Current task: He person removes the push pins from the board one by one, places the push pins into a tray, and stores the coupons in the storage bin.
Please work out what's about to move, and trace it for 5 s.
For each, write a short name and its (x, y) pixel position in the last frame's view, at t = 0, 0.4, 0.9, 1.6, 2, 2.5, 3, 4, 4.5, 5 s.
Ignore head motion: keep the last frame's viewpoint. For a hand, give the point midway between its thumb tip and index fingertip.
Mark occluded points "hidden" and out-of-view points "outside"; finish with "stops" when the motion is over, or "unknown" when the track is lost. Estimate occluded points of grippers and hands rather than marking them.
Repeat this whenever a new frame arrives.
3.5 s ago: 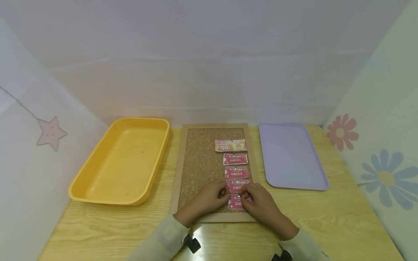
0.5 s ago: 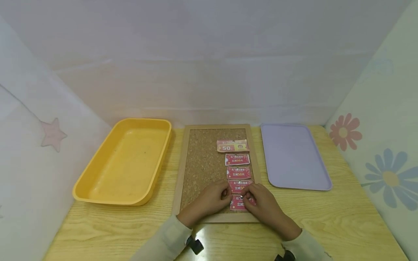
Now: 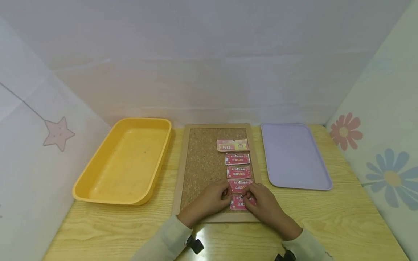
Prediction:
pink coupon: (242, 202) (242, 202) (242, 202) (242, 202) (242, 202) (242, 202) (242, 202) (242, 202) (238, 197) (225, 185)
left hand: (225, 197) (226, 196) (225, 193) (225, 194) (225, 194) (225, 194) (225, 195) (225, 195) (220, 190) (208, 179)
right hand: (238, 197) (238, 197) (238, 196) (236, 197) (237, 197) (237, 197) (238, 197) (239, 196) (244, 191) (254, 184)

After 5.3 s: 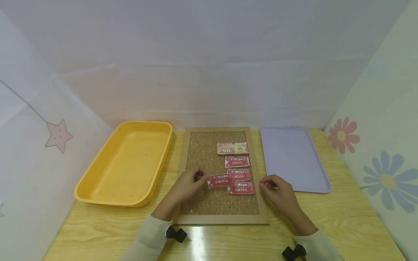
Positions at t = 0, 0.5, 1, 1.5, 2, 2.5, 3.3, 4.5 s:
pink coupon: (219, 181) (209, 171) (190, 160) (170, 155) (152, 152) (145, 155) (143, 158) (147, 174)
left hand: (202, 177) (190, 168) (171, 159) (149, 155) (131, 155) (124, 157) stops
right hand: (256, 185) (259, 184) (264, 181) (269, 179) (271, 179) (270, 180) (269, 183) (268, 183)

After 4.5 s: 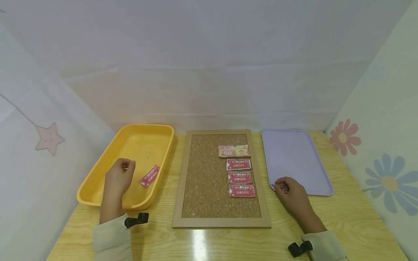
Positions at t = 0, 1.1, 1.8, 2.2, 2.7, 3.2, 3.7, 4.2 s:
left hand: (127, 162) (173, 160) (211, 175) (226, 182) (227, 185) stops
right hand: (270, 185) (257, 176) (241, 175) (237, 178) (236, 183) (236, 184) stops

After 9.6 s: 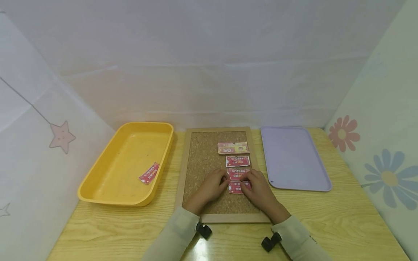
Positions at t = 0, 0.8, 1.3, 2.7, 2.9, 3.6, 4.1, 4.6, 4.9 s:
pink coupon: (240, 188) (240, 188) (240, 188) (226, 180) (222, 178) (199, 167) (184, 163) (165, 162) (154, 163)
left hand: (224, 181) (224, 181) (224, 180) (209, 175) (204, 174) (180, 166) (165, 164) (146, 166) (134, 167)
right hand: (235, 182) (235, 181) (235, 181) (248, 180) (252, 180) (262, 180) (264, 180) (266, 181) (268, 180)

